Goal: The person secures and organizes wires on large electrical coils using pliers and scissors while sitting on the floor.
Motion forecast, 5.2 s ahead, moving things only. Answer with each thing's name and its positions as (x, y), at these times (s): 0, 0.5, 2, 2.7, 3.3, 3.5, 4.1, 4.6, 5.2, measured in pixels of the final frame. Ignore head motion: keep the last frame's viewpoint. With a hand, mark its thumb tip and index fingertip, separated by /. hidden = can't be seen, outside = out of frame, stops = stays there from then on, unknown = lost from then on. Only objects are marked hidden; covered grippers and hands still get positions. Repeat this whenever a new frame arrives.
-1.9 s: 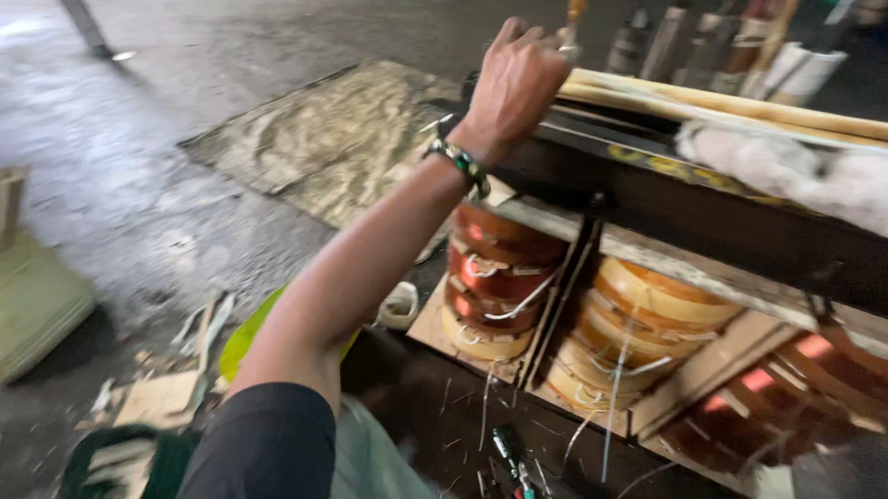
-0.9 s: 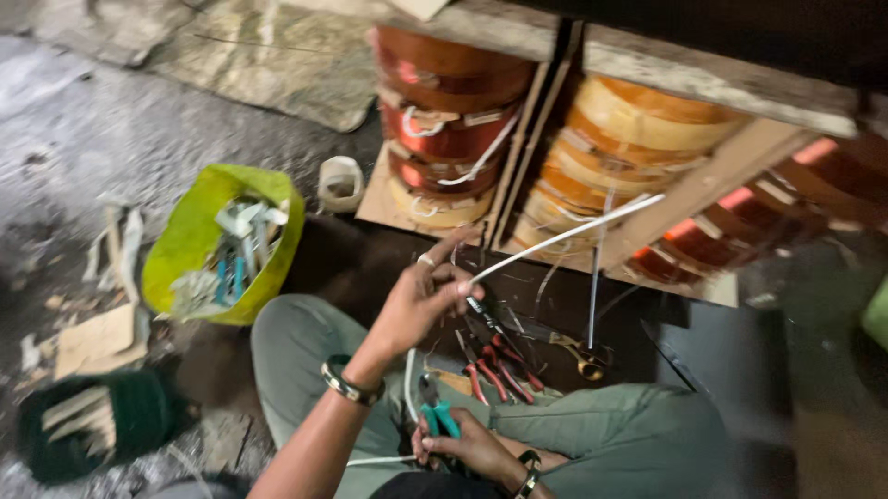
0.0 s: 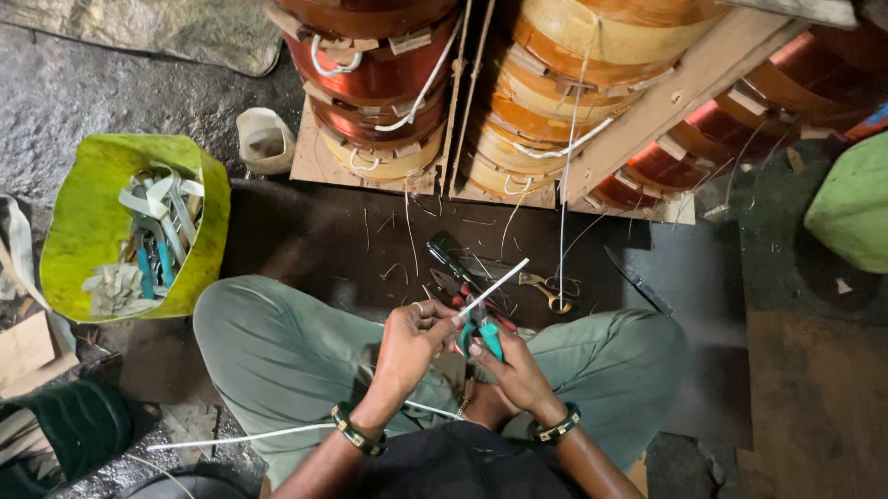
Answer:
teal-handled cutting pliers: (480, 331) (471, 346) (443, 342) (442, 343) (434, 364) (432, 351) (468, 328) stops
long white insulating sleeve: (413, 405) (383, 418) (381, 397) (367, 410) (366, 437) (364, 427) (464, 402) (483, 397) (483, 397)
short white sleeve piece: hidden hidden (383, 220) (420, 277) (391, 300) (373, 294) (462, 277) hidden hidden
short white sleeve piece: hidden hidden hidden hidden (407, 305) (384, 296) (468, 293) (482, 328) (482, 328)
left hand: (457, 319)/(459, 322) (448, 331)/(465, 321) (404, 264)/(414, 243) (402, 339)/(425, 311) (399, 373)/(414, 329) (390, 359)/(394, 319) (443, 305)/(452, 297) (555, 99)/(549, 107) (538, 123)/(547, 124)
right hand: (469, 348)/(465, 326) (459, 362)/(455, 332) (421, 357)/(426, 338) (426, 357)/(424, 337) (426, 375)/(425, 357) (427, 368)/(429, 343) (463, 293)/(454, 292) (503, 288)/(498, 286) (609, 204)/(602, 194)

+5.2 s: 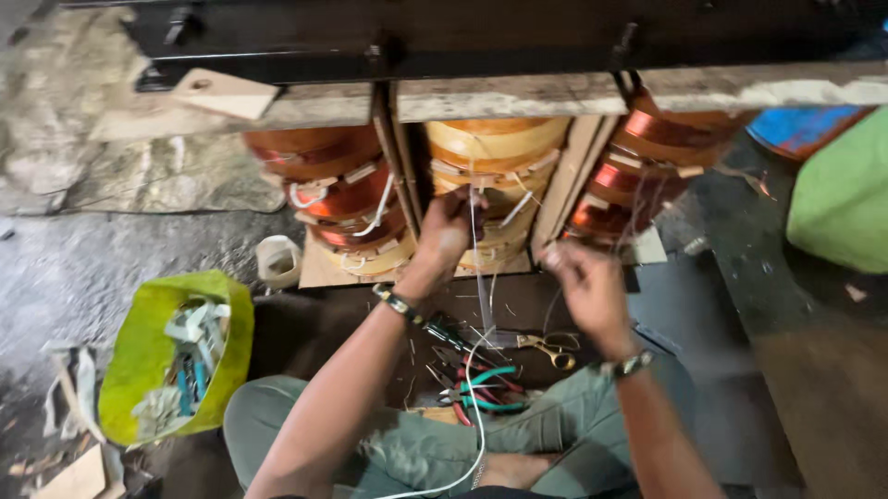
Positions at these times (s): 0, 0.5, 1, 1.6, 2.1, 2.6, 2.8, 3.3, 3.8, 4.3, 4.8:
short white sleeve piece: hidden (483, 316) (481, 310) (480, 305) (461, 306) (472, 269) (469, 247) (483, 244) (482, 244) (477, 210) (484, 208)
left hand: (477, 204)/(486, 204) (470, 207)/(472, 213) (470, 205)/(472, 214) (477, 205)/(482, 212) (479, 209)/(480, 212) (473, 210)/(475, 211) (467, 212)/(473, 208) (485, 201)/(480, 206) (487, 205)/(484, 202) (472, 204)/(478, 211) (459, 228)/(473, 232)
right hand: (550, 257)/(543, 250) (478, 306)/(477, 286) (474, 302)/(473, 284) (477, 287)/(482, 270) (464, 281)/(460, 276) (475, 248)/(475, 237) (475, 232)/(473, 224) (481, 241)/(481, 227) (490, 248)/(483, 243) (481, 243)/(472, 242) (489, 360)/(493, 355)

